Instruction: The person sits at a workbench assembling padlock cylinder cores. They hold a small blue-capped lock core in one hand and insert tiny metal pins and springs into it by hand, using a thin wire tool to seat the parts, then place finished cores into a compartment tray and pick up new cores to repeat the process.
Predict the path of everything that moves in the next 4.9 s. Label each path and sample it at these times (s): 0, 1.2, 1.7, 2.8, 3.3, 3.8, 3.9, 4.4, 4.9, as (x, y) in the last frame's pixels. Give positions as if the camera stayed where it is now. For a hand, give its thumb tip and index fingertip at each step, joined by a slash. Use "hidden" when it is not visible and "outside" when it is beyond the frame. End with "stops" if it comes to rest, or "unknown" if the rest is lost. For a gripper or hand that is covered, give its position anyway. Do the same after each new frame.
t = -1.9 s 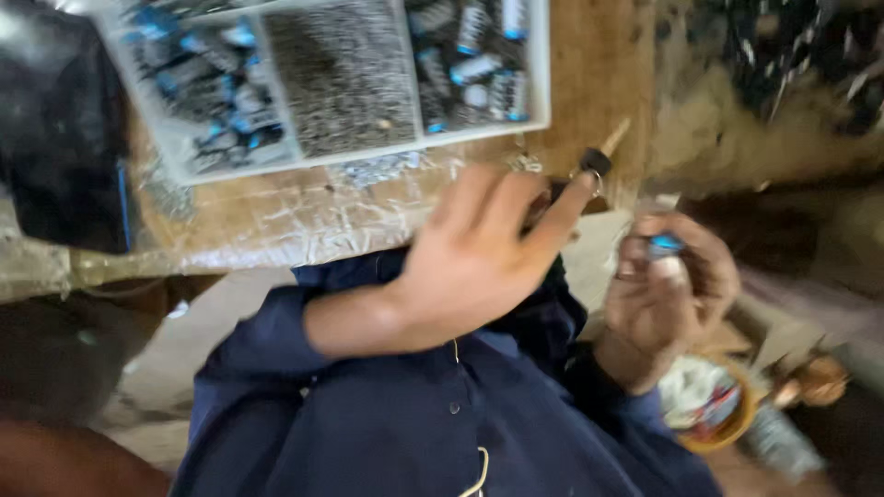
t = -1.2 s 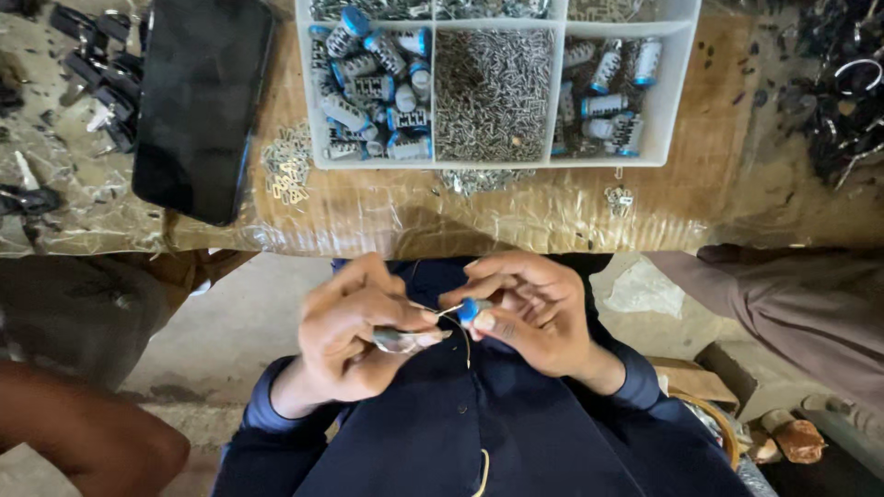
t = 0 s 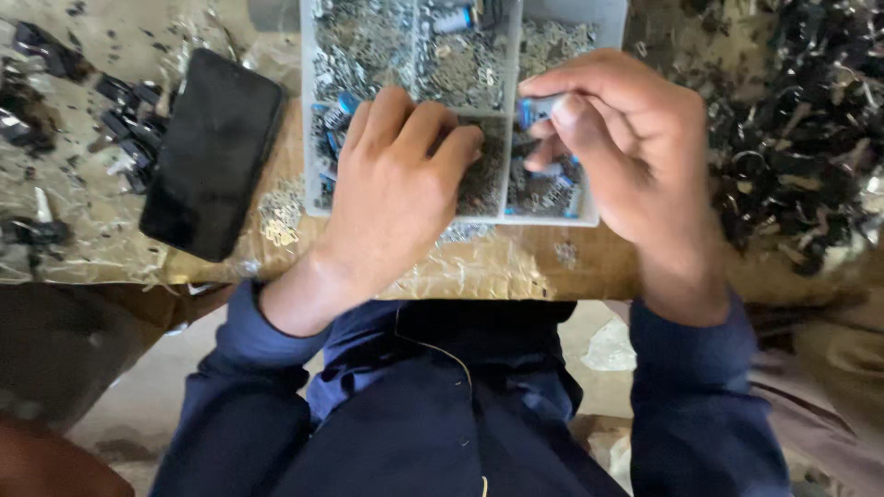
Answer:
blue-capped lock core: (540, 110) (522, 145) (516, 163) (520, 143) (514, 167) (517, 146) (527, 132) (525, 144) (508, 166)
left hand: (470, 165)/(465, 144) (481, 166)/(472, 145) (495, 167)/(479, 150) (480, 162)/(466, 144) (484, 170)/(465, 145) (486, 161)/(472, 137) (475, 171)/(466, 146) (481, 166)/(474, 152) (483, 168)/(470, 160)
right hand: (559, 102)/(531, 83) (506, 171)/(532, 118) (513, 179)/(530, 139) (509, 175)/(532, 116) (513, 180)/(527, 139) (505, 161)/(520, 122) (512, 161)/(536, 102) (512, 169)/(538, 115) (507, 178)/(521, 144)

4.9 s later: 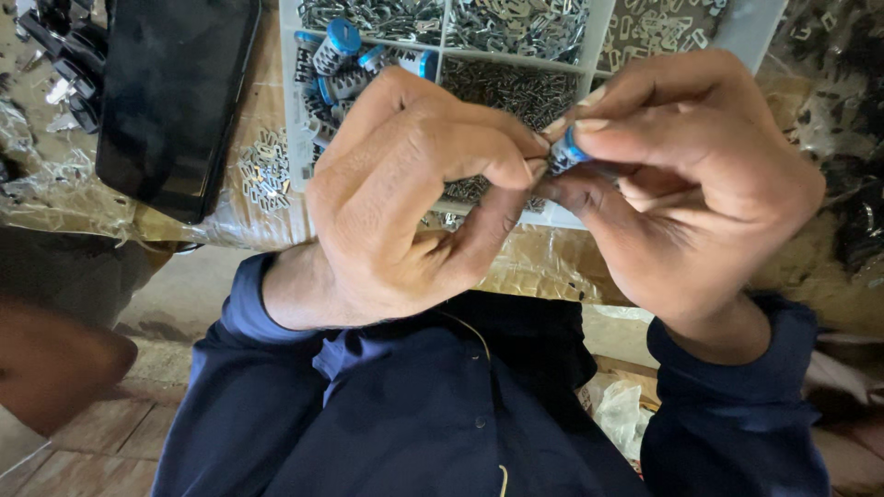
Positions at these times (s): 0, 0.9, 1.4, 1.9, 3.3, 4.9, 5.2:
blue-capped lock core: (566, 152) (572, 148) (612, 104) (571, 145) (555, 172) (562, 360) (655, 355)
left hand: (532, 158)/(516, 157) (545, 161)/(544, 134) (522, 150)/(510, 117) (522, 165)/(519, 159) (540, 186)/(505, 154) unknown
right hand: (561, 166)/(591, 124) (565, 167)/(603, 123) (587, 138)/(648, 67) (567, 165)/(604, 118) (549, 171)/(589, 149) (543, 377)/(582, 356) (627, 370)/(675, 356)

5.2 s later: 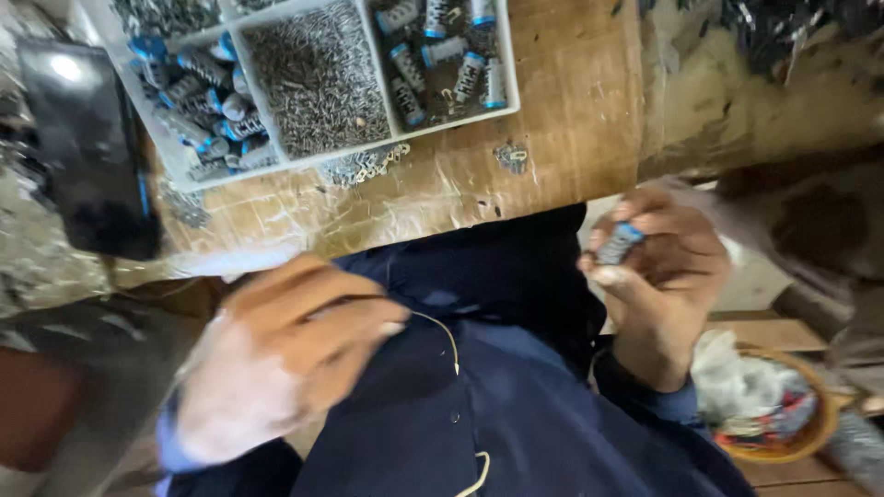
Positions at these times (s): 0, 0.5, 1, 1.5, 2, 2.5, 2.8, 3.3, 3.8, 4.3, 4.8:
blue-capped lock core: (619, 244) (651, 135) (557, 260) (543, 303) (534, 292) (511, 292) (485, 279) (458, 276) (407, 281) (425, 290) (441, 283)
left hand: (381, 329)/(392, 307) (501, 214)/(504, 187) (385, 257)/(392, 239) (467, 231)/(467, 171) (448, 247)/(442, 192) (436, 243)/(431, 205) (376, 250)/(372, 238) (411, 281)/(394, 276) (363, 314)/(352, 296) (311, 244)/(243, 207) (396, 307)/(375, 303)
right hand: (599, 272)/(637, 237) (621, 167)/(683, 128) (552, 289)/(582, 229) (530, 337)/(554, 289) (525, 327)/(546, 278) (502, 321)/(521, 274) (479, 311)/(489, 257) (460, 306)/(459, 262) (419, 311)/(404, 269) (433, 314)/(417, 267) (447, 311)/(439, 260)

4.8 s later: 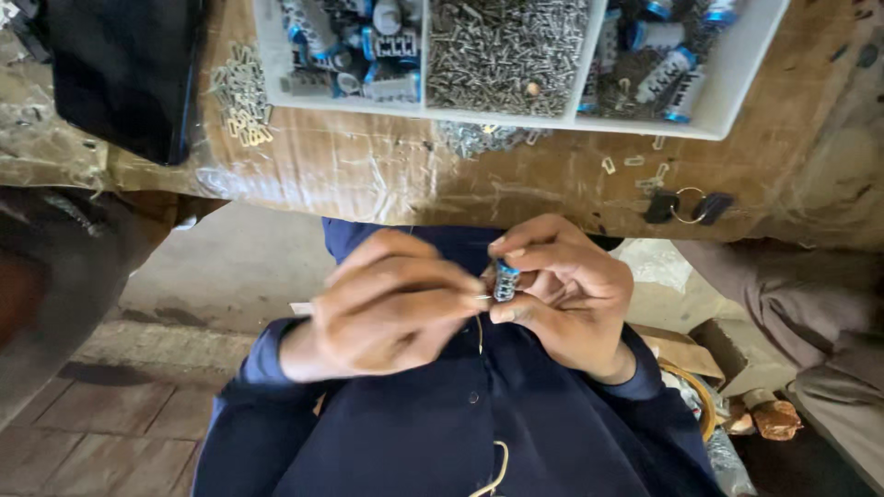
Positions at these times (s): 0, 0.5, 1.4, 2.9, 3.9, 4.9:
blue-capped lock core: (506, 280) (510, 310) (532, 283) (503, 285) (470, 313) (467, 298)
left hand: (455, 294)/(446, 290) (517, 330)/(544, 300) (523, 298)/(521, 292) (484, 300)/(481, 284) (463, 337)/(464, 292) (338, 200)/(278, 131)
right hand: (499, 309)/(516, 257) (504, 345)/(517, 305) (523, 314)/(542, 267) (497, 319)/(512, 268) (482, 341)/(474, 305) (462, 320)/(464, 278)

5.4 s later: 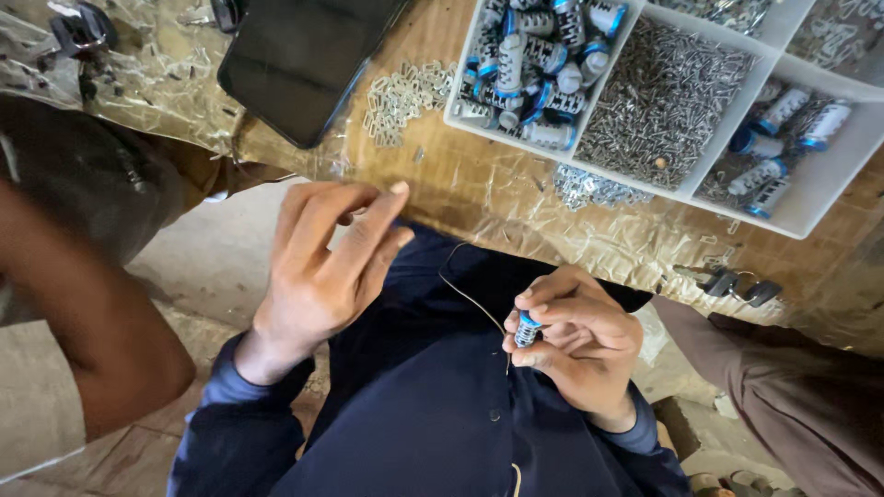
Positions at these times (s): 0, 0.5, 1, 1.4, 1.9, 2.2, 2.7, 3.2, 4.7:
blue-capped lock core: (528, 329) (538, 324) (539, 319) (546, 325) (552, 342) (589, 340) (591, 363) (627, 353) (602, 359)
left hand: (420, 234)/(413, 176) (426, 289)/(438, 272) (395, 194)/(394, 152) (413, 221)/(406, 171) (416, 219)/(417, 217) (568, 350)/(592, 351) (583, 355)/(602, 318) (528, 306)/(556, 296) (607, 386)/(616, 348)
right hand: (515, 347)/(534, 307) (522, 340)/(548, 303) (528, 340)/(552, 303) (531, 343)/(557, 304) (538, 360)/(566, 321) (574, 361)/(601, 322) (580, 390)/(604, 349) (609, 372)/(648, 335) (588, 380)/(621, 354)

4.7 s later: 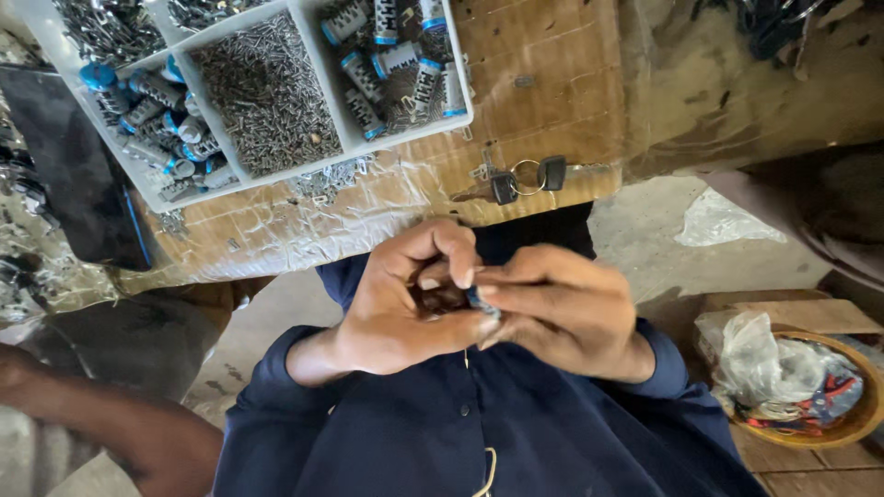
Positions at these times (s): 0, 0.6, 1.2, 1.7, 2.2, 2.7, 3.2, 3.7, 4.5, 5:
blue-capped lock core: (483, 300) (756, 166) (388, 266) hidden hidden hidden hidden hidden hidden hidden
pair of black-headed keys on a ring: (526, 178) (401, 253) (304, 312) hidden hidden hidden hidden hidden hidden hidden
blue-capped lock core: hidden hidden hidden hidden (410, 42) (331, 27) (299, 74) (308, 80) stops
left hand: (488, 325)/(465, 288) (496, 223)/(484, 189) (329, 300)/(302, 292) (282, 275)/(252, 274) (296, 111)/(263, 82) (300, 99)/(258, 73) (291, 99)/(251, 71) (265, 106)/(234, 88) (284, 114)/(251, 110) (283, 131)/(249, 131)
right hand: (488, 324)/(490, 287) (749, 166)/(786, 150) (387, 274)/(389, 249) (410, 318)/(404, 240) (415, 56)/(395, 20) (330, 5)/outside (317, 91)/(281, 28) (318, 90)/(299, 46) (319, 98)/(301, 56) (323, 89)/(301, 53)

